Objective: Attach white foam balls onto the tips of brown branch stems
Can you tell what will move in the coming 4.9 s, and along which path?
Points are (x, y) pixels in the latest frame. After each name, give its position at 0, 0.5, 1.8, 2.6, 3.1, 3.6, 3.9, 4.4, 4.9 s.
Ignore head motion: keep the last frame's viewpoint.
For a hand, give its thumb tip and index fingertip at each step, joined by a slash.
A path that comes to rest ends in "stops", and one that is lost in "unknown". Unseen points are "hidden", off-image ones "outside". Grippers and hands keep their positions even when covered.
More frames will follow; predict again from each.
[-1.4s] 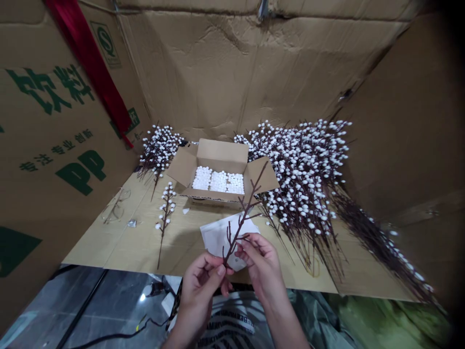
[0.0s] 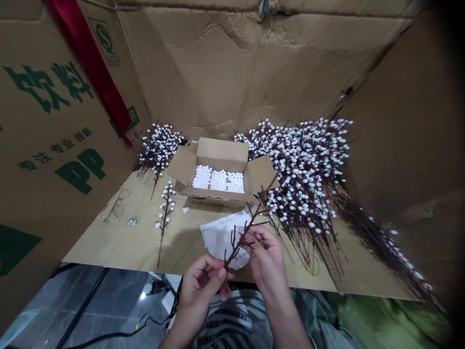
brown branch stem: (246, 230) (249, 236) (239, 222) (241, 224) (240, 223) (239, 223) (226, 221) (233, 223) (235, 222)
small white paper piece: hidden hidden (257, 233) (258, 241) (260, 237) (262, 240) (264, 240) (248, 238) (254, 237)
left hand: (225, 267)/(222, 272) (226, 268)/(225, 273) (223, 262)/(219, 267) (225, 265)/(219, 268) (223, 264)/(217, 269) (223, 264)/(216, 269) (220, 260)/(220, 261) (224, 263)/(226, 264) (224, 266)/(227, 267)
right hand: (245, 233)/(248, 233) (241, 238)/(247, 234) (260, 234)/(264, 231) (258, 244)/(258, 242) (262, 241)/(266, 237) (263, 242)/(265, 239) (266, 244)/(265, 242) (253, 244)/(249, 238) (257, 243)/(254, 238)

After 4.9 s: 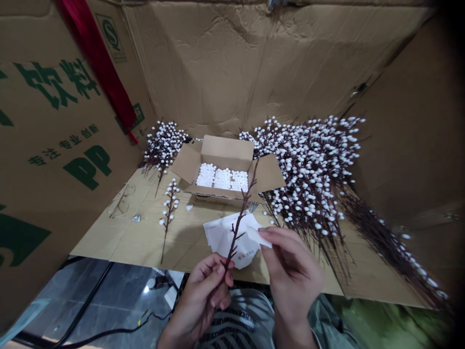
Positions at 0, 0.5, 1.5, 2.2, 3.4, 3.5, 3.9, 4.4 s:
brown branch stem: (239, 221) (241, 221) (238, 221) (247, 229) (241, 229) (238, 224) (234, 230) (228, 223)
small white paper piece: (259, 237) (247, 235) (265, 226) (265, 224) (281, 222) (282, 225) (277, 232) (279, 232)
left hand: (227, 265)/(230, 266) (226, 264)/(230, 267) (225, 263)/(229, 265) (224, 267)/(230, 268) (218, 265)/(221, 256) (211, 264)/(213, 252) (198, 271)/(202, 258) (197, 265)/(202, 252)
right hand: (262, 243)/(259, 238) (252, 238)/(245, 235) (267, 229)/(266, 227) (269, 227)/(266, 223) (286, 227)/(285, 224) (290, 228)/(290, 227) (277, 234)/(284, 233) (289, 230)/(293, 233)

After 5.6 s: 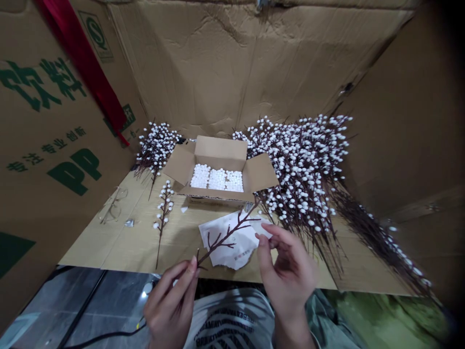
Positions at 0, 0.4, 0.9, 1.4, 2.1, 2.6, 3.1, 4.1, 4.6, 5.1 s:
brown branch stem: (229, 233) (229, 234) (227, 234) (226, 236) (233, 241) (224, 233) (244, 252) (222, 229) (209, 227) (210, 228)
small white paper piece: (262, 226) (263, 230) (268, 225) (265, 225) (273, 217) (273, 218) (272, 216) (276, 219) (248, 213) (235, 212)
left hand: (192, 272)/(199, 262) (192, 272)/(200, 264) (191, 272)/(198, 265) (190, 274)/(197, 265) (194, 276)/(202, 269) (191, 273)/(198, 264) (203, 282)/(212, 277) (196, 277)/(200, 267) (192, 272)/(197, 265) (192, 272)/(198, 269)
right hand: (260, 239)/(260, 228) (259, 242)/(259, 233) (266, 236)/(272, 225) (263, 237)/(269, 226) (271, 226)/(279, 216) (272, 227)/(279, 218) (272, 227)/(279, 219) (275, 230)/(284, 220) (250, 224)/(253, 213) (239, 221)/(239, 210)

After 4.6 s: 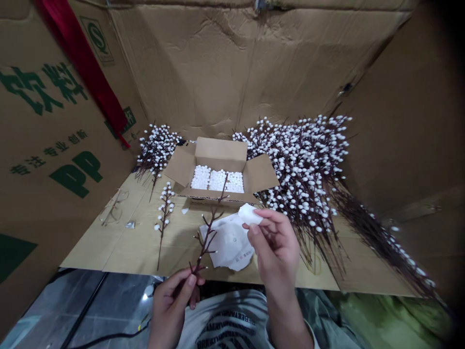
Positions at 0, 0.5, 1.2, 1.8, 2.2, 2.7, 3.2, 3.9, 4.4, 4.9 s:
brown branch stem: (210, 228) (211, 229) (210, 229) (211, 231) (208, 232) (211, 232) (211, 233) (208, 231) (191, 220) (192, 215)
small white paper piece: (249, 214) (236, 213) (237, 213) (234, 218) (237, 217) (236, 220) (235, 223) (237, 226) (242, 231) (239, 224)
left hand: (194, 273)/(199, 267) (194, 274)/(199, 270) (193, 275)/(199, 272) (195, 277)/(199, 273) (192, 279)/(198, 277) (194, 278)/(199, 274) (192, 278)/(196, 273) (191, 278)/(195, 274) (184, 262)/(187, 260) (188, 254)/(187, 255)
right hand: (251, 225)/(254, 214) (240, 222)/(240, 211) (241, 222)/(240, 212) (238, 230)/(237, 218) (240, 228)/(239, 217) (240, 233)/(239, 221) (239, 237)/(237, 224) (237, 242)/(234, 229) (251, 233)/(248, 234) (276, 207)/(278, 199)

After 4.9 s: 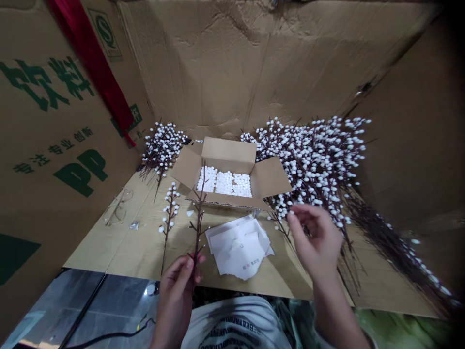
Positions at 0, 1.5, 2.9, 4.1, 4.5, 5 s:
brown branch stem: (199, 219) (230, 189) (235, 188) (251, 208) stops
white foam ball: hidden (242, 171) (241, 232) (250, 231) stops
left hand: (194, 262)/(193, 262) (214, 249)/(213, 241) (228, 234)/(229, 237) (231, 236)/(237, 234) stops
right hand: (290, 216)/(291, 207) (243, 168)/(235, 173) (243, 219)/(244, 236) (239, 225)/(242, 234) stops

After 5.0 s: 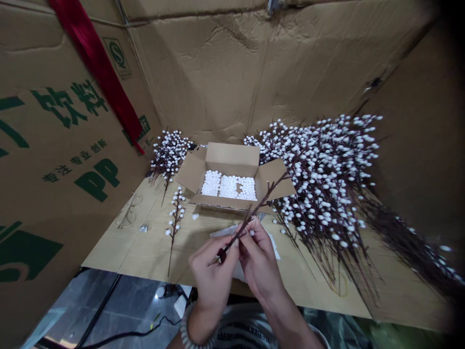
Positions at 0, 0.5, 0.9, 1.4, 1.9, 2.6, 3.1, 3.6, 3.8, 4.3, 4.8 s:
brown branch stem: (254, 212) (246, 202) (231, 189) (242, 194) (221, 194) (225, 191) (227, 191) (225, 195) (227, 196) (231, 200) (231, 204)
white foam ball: (251, 233) (244, 232) (233, 228) (222, 224) (230, 223) (222, 224) (216, 226) (214, 230) (215, 234) (220, 238) hidden
left hand: (234, 241)/(240, 237) (227, 236)/(237, 234) (223, 235)/(231, 232) (234, 240)/(223, 236) (225, 235)/(229, 230) (220, 240)/(232, 234) (228, 243)/(222, 237) (225, 240)/(222, 241) (227, 243)/(226, 240) (228, 240)/(226, 231) (239, 251)/(224, 240)
right hand: (238, 227)/(242, 236) (249, 218)/(246, 231) (257, 221)/(259, 233) (256, 226)/(259, 238) (252, 232)/(256, 235) (254, 230)/(256, 242) (252, 231)/(257, 243) (253, 230)/(258, 240) (251, 229)/(254, 234) (247, 231)/(248, 238) (248, 229)/(252, 242)

